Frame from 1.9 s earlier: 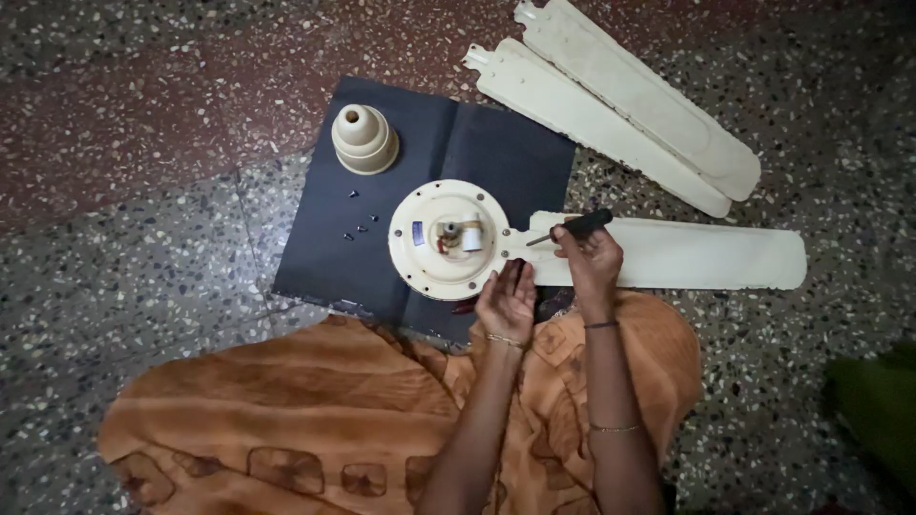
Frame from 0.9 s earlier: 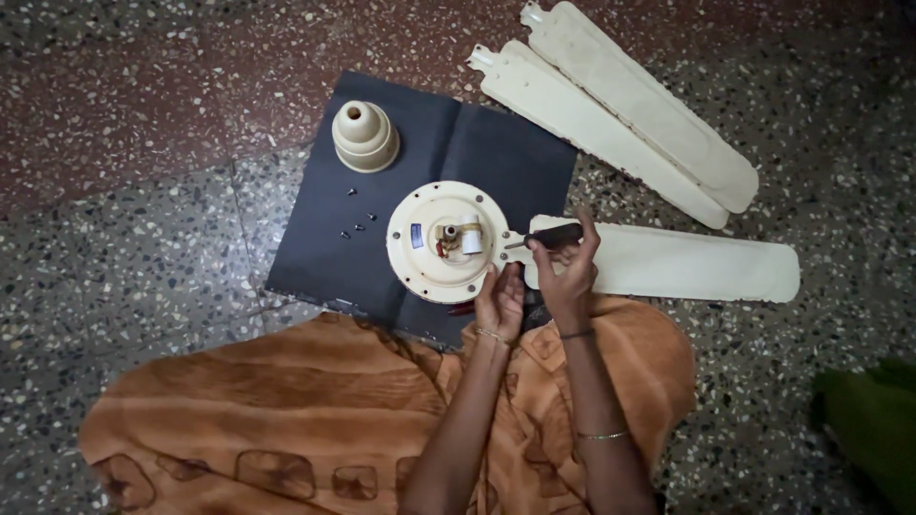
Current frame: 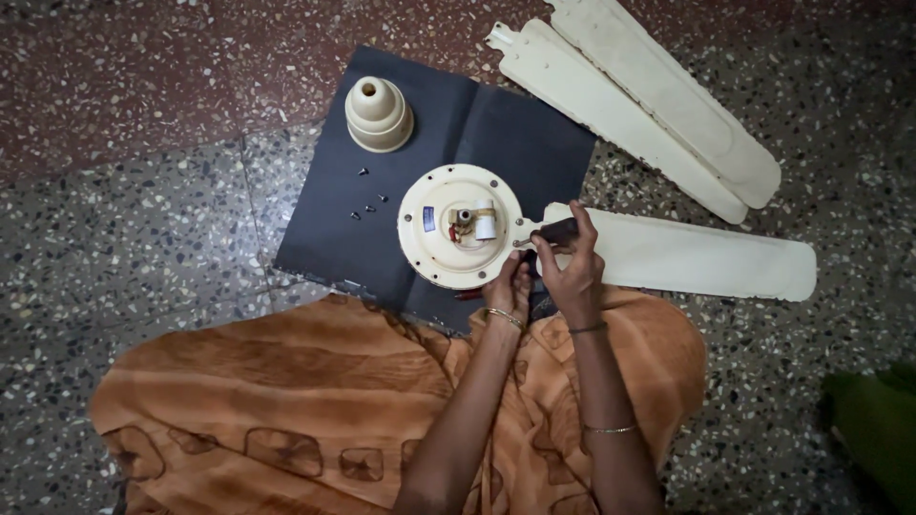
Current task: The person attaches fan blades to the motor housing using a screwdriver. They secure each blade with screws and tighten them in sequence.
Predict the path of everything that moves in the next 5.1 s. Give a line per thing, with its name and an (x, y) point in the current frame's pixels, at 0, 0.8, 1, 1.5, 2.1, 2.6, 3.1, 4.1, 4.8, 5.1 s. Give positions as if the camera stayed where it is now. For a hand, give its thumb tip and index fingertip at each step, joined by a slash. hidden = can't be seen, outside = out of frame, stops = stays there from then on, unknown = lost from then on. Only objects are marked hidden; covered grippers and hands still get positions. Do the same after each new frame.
black-handled screwdriver: (547, 235) (546, 235) (546, 238) (545, 238) (547, 235) (547, 233) (555, 227) (550, 210) stops
right hand: (537, 239)/(576, 201) (547, 241)/(563, 200) (539, 240)/(561, 202) (539, 241)/(566, 200) (546, 240)/(571, 198) (538, 239)/(566, 202) (549, 231)/(582, 203) (542, 214)/(564, 173) (551, 218)/(569, 180) (537, 211)/(565, 186)

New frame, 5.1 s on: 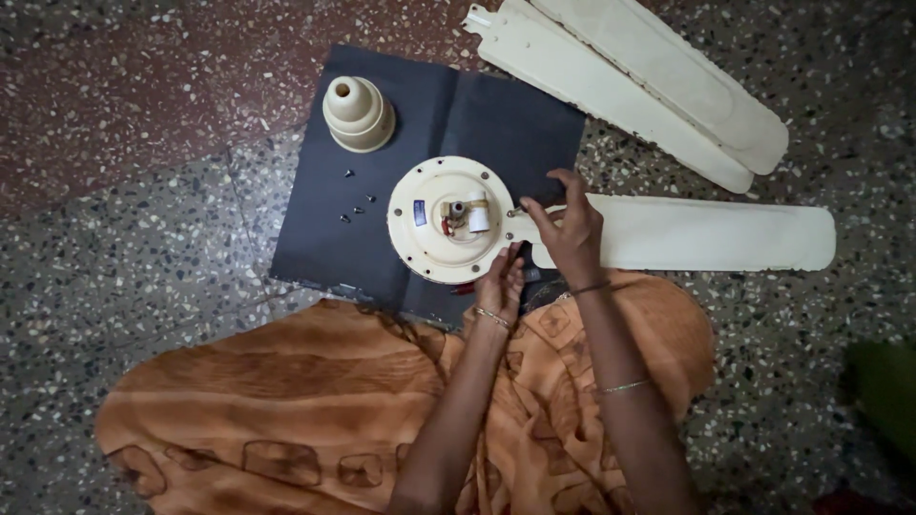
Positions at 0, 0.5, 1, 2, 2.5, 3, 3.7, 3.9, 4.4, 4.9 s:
right hand: (527, 201)/(554, 173) (529, 206)/(557, 164) (528, 206)/(562, 178) (532, 210)/(553, 172) (532, 212)/(560, 184) (541, 213)/(557, 171) (539, 216)/(558, 178) (543, 215)/(554, 180) (533, 217)/(557, 177) (528, 210)/(557, 176)

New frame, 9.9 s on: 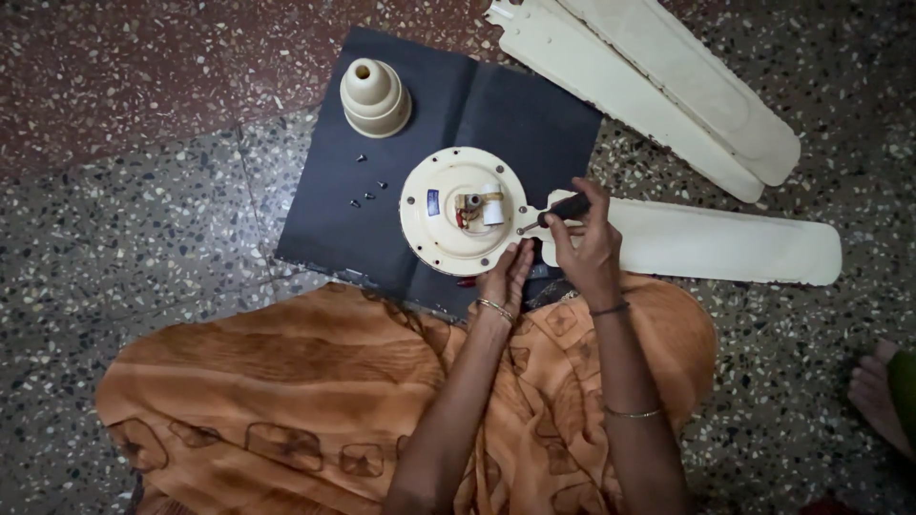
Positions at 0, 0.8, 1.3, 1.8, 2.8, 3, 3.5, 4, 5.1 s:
black-handled screwdriver: (557, 213) (550, 216) (553, 218) (552, 220) (550, 218) (549, 221) (544, 216) (601, 261) (544, 268)
right hand: (551, 217)/(579, 178) (546, 222)/(562, 184) (551, 222)/(567, 181) (548, 226)/(564, 181) (543, 225)/(562, 182) (537, 225)/(564, 182) (534, 218)/(557, 187) (586, 231)/(595, 214) (535, 270)/(544, 253)

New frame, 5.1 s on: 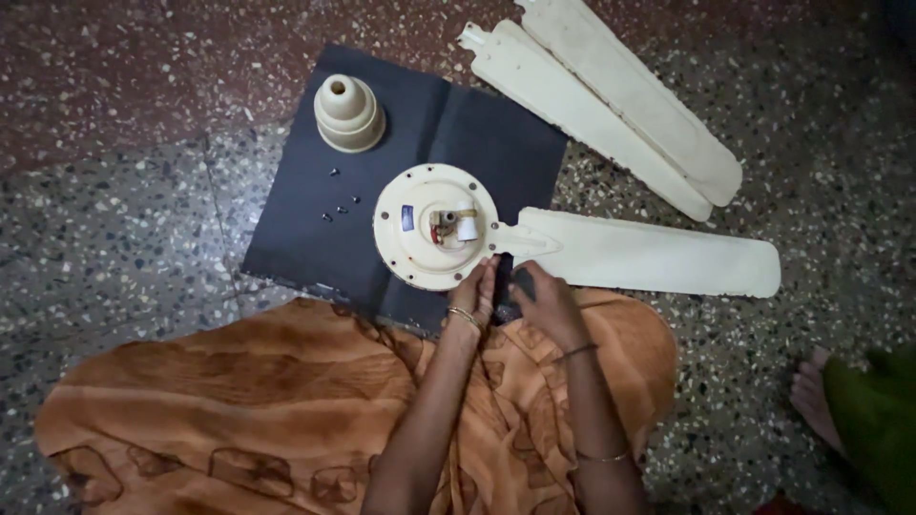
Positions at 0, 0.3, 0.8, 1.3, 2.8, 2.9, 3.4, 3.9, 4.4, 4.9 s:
black-handled screwdriver: (521, 286) (579, 251) (550, 247) (540, 242) (530, 245) (531, 243) (550, 221) (548, 223) (546, 219) (543, 214)
right hand: (513, 288)/(520, 271) (569, 237)/(568, 242) (549, 240)/(558, 232) (537, 236)/(547, 227) (523, 249)/(539, 233) (525, 246)/(545, 229) (543, 225)/(566, 203) (540, 225)/(561, 204) (537, 223)/(558, 200) (526, 218)/(548, 185)

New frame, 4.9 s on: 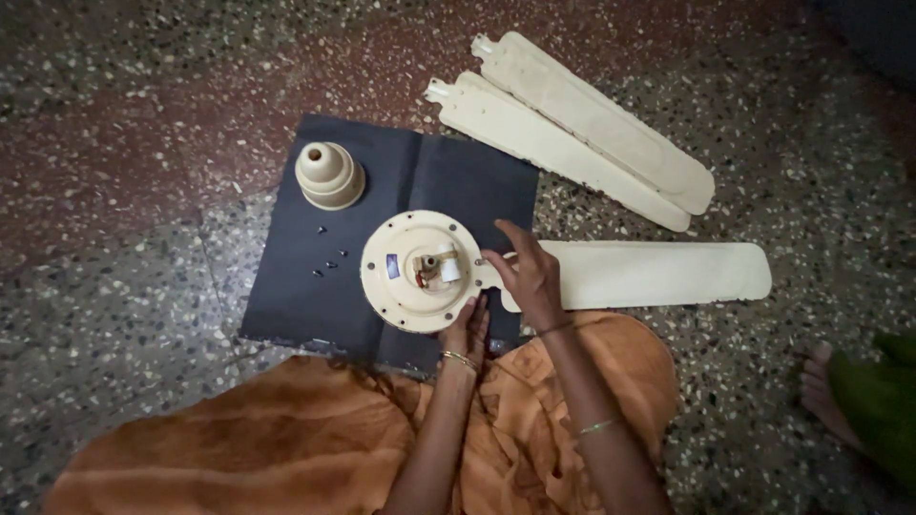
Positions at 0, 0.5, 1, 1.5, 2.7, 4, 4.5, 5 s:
black-handled screwdriver: (501, 249) (499, 249) (498, 252) (497, 254) (499, 263) (500, 277) stops
right hand: (486, 254)/(502, 221) (489, 255)/(505, 221) (499, 260)/(511, 223) (493, 261)/(507, 237) (497, 268)/(508, 247) (498, 281)/(508, 252) (492, 280)/(509, 256) (492, 286)/(499, 257)

